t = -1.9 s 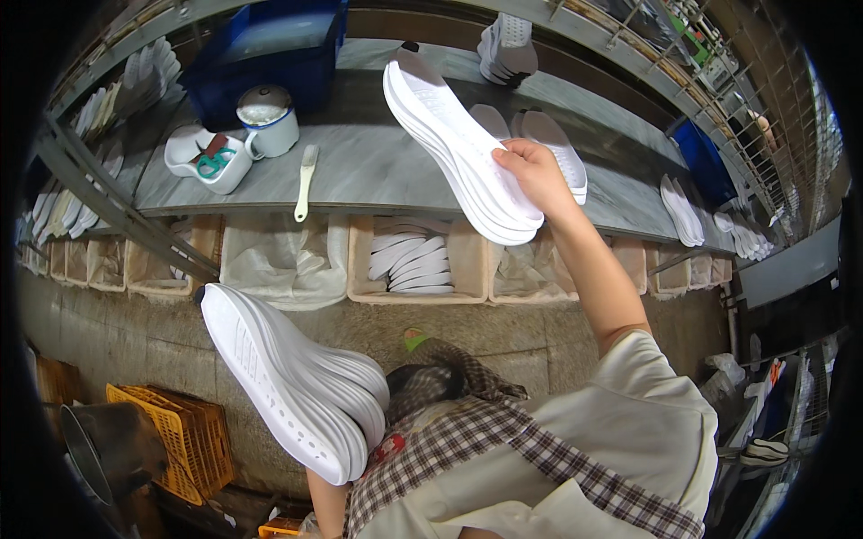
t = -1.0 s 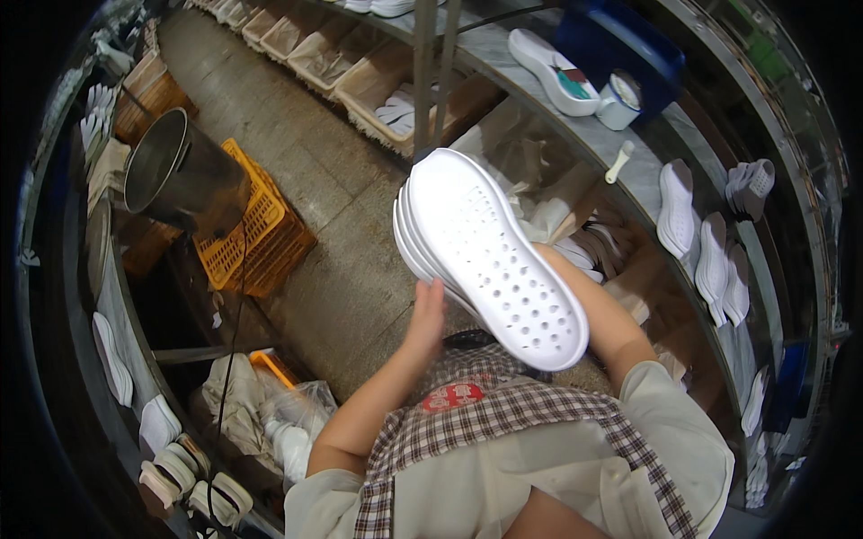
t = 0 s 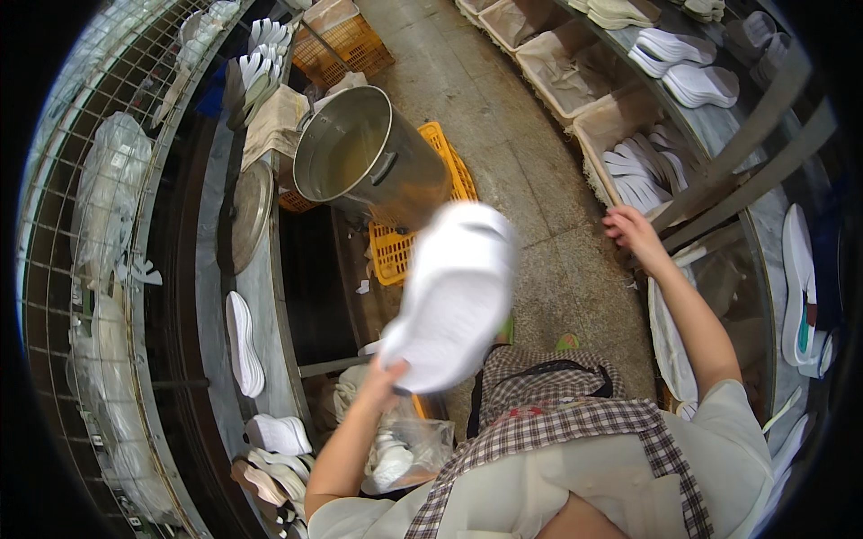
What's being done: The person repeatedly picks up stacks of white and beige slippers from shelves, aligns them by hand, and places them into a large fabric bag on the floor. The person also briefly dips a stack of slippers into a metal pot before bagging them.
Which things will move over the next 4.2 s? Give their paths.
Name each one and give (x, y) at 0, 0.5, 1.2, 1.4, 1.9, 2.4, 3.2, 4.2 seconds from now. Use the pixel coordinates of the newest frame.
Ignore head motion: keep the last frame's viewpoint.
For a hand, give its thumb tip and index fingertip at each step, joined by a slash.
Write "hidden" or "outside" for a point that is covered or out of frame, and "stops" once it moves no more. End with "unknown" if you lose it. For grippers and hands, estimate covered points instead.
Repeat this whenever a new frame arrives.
stack of white soles with black treads: (450, 296) (344, 141) (351, 144) (351, 144) (345, 140) (297, 129) (532, 249) (722, 421)
left hand: (409, 361)/(403, 337) (329, 165)/(314, 160) (342, 181)/(328, 165) (343, 180)/(329, 165) (322, 173)/(313, 159) (265, 165)/(262, 143) (526, 316)/(537, 307) (635, 475)/(626, 467)
right hand: (613, 216)/(608, 215) (579, 320)/(588, 316) (570, 339)/(580, 337) (570, 346)/(580, 342) (573, 356)/(583, 355) (585, 358)/(594, 358) (580, 361)/(584, 321) (719, 453)/(728, 446)

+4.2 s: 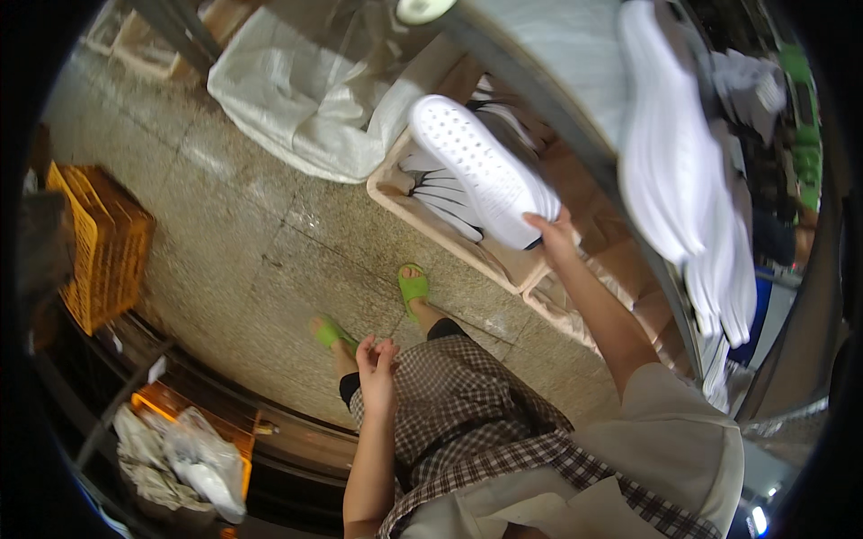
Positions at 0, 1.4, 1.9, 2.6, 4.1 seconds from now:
stack of white soles with black treads: (485, 168) (446, 172) (445, 179) (437, 184) (437, 184)
left hand: (386, 343)/(373, 336) (390, 369)/(388, 368) (394, 363)/(393, 361) (363, 364)/(360, 361) (355, 363)/(341, 342)
right hand: (526, 215)/(540, 195) (437, 184)/(433, 151) (444, 159)/(460, 145) (457, 198)/(449, 200) (513, 175)/(524, 159)

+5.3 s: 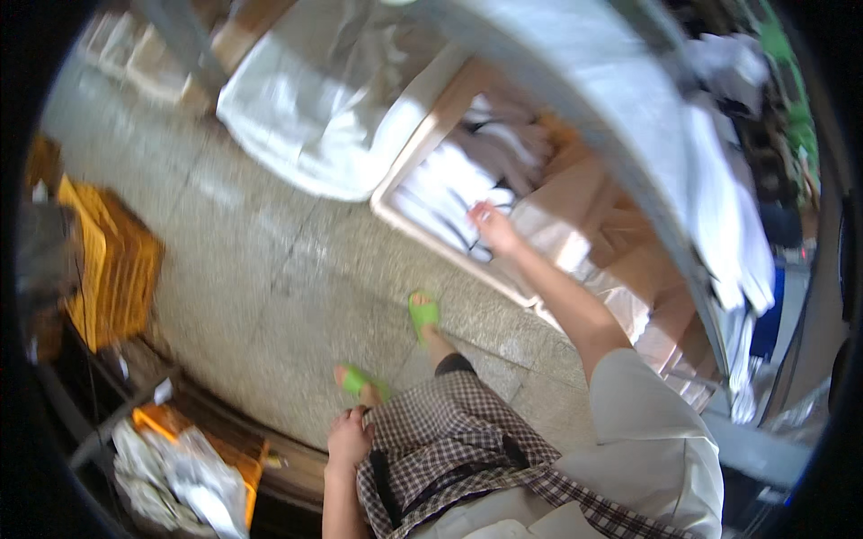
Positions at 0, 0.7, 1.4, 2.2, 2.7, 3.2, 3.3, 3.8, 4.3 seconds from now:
stack of white soles with black treads: (728, 70) (708, 94) (725, 75) (585, 162) (412, 347) (353, 444) (344, 451) (281, 456) (202, 497)
left hand: (371, 428)/(361, 408) (405, 388)/(390, 356) (412, 385)/(393, 353) (653, 234)/(580, 154) (375, 478)/(439, 345) (296, 511)/(390, 468) (292, 519)/(388, 479) outside/(299, 520) unknown
right hand: (466, 215)/(470, 212) (731, 116)/(728, 124) (749, 94)/(734, 84) (610, 393)/(646, 303) (693, 456)/(642, 395) outside/(394, 494) outside/(380, 499) outside/(404, 487) unknown

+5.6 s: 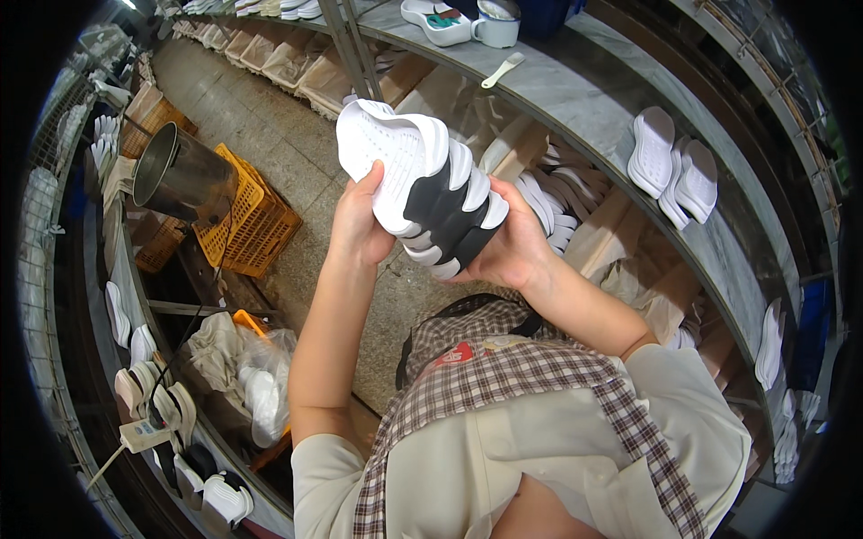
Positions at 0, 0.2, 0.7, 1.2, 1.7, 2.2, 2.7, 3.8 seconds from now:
stack of white soles with black treads: (421, 189) (423, 189) (423, 190) (415, 186) (382, 166) (457, 237) (438, 237) (464, 206)
left hand: (376, 161)/(401, 154) (376, 161)/(403, 155) (379, 162)/(406, 156) (377, 178)/(387, 159) (361, 188)/(384, 167) (398, 233)/(428, 221) (388, 221)/(411, 210) (347, 225)/(395, 194)
right hand: (491, 174)/(440, 188) (492, 176)/(442, 190) (491, 182)/(444, 194) (489, 188)/(465, 168) (458, 221)/(483, 159) (491, 178)/(478, 136) (502, 213)/(482, 182) (507, 203)/(470, 202)

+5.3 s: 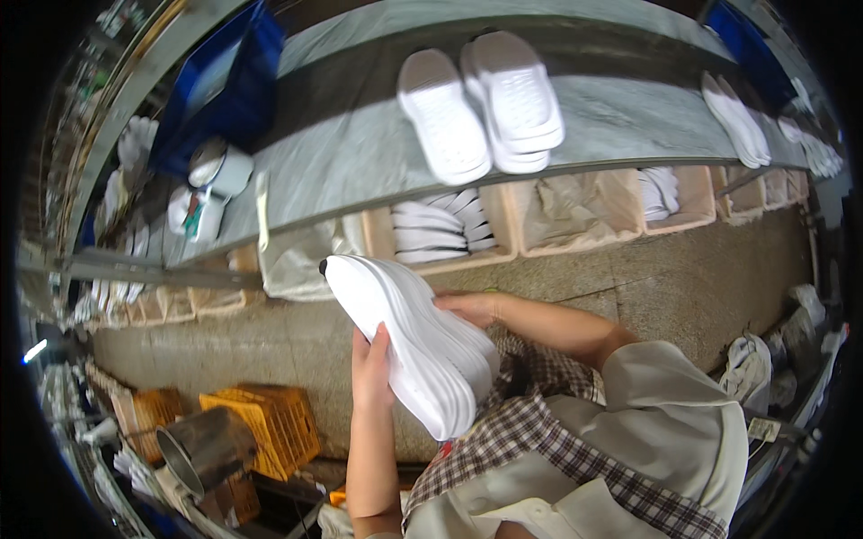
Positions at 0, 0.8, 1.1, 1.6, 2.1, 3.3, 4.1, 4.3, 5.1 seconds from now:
stack of white soles with black treads: (415, 344) (497, 348) (408, 343) (392, 260) (446, 198) (460, 202) (396, 198) (396, 198) hidden
white shoe sole: (518, 90) (450, 161) (385, 346) (411, 261) hidden hidden hidden hidden hidden
left hand: (383, 325)/(371, 309) (465, 306)/(433, 262) (423, 433)/(392, 415) (441, 284)/(409, 273) (481, 221)/(476, 214) (453, 317)/(447, 313) (334, 423)/(327, 419) (293, 404)/(285, 398) (202, 393)/(196, 383)
right hand: (430, 304)/(417, 297) (494, 279)/(463, 291) (456, 292)/(440, 311) (438, 209)/(440, 221) (440, 167)/(442, 153) (437, 185)/(443, 163) (333, 380)/(331, 364) (266, 362)/(269, 355) (116, 254)/(117, 248)

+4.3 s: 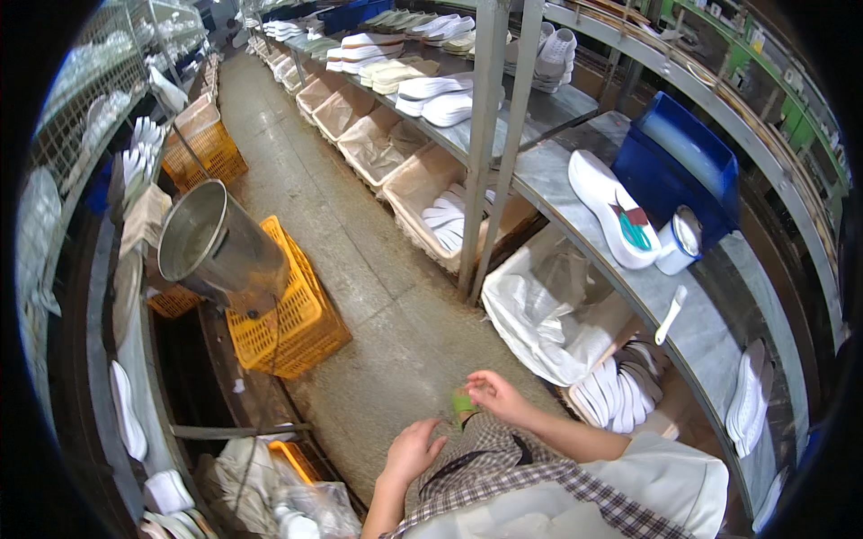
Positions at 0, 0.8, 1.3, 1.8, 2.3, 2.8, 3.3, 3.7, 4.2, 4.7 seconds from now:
stack of white soles with grey treads: hidden (524, 52) (524, 52) (548, 70) (515, 51) (370, 47) (269, 99) (271, 115) (290, 150) (296, 157)
left hand: (445, 441)/(436, 423) (326, 277)/(328, 259) (318, 240)/(321, 229) (348, 216)/(346, 209) (337, 220)/(335, 215) (300, 169)/(298, 155) (264, 115)/(270, 114) (258, 131)/(275, 127) (276, 151)/(298, 153) (282, 161)/(304, 163)
right hand: (472, 392)/(469, 381) (444, 88)/(450, 85) (514, 65)/(520, 71) (543, 69)/(550, 82) (517, 55)/(521, 63) (385, 61)/(384, 71) (295, 130)/(328, 99) (300, 113)/(311, 111) (310, 126)/(308, 150) (315, 129)/(314, 156)

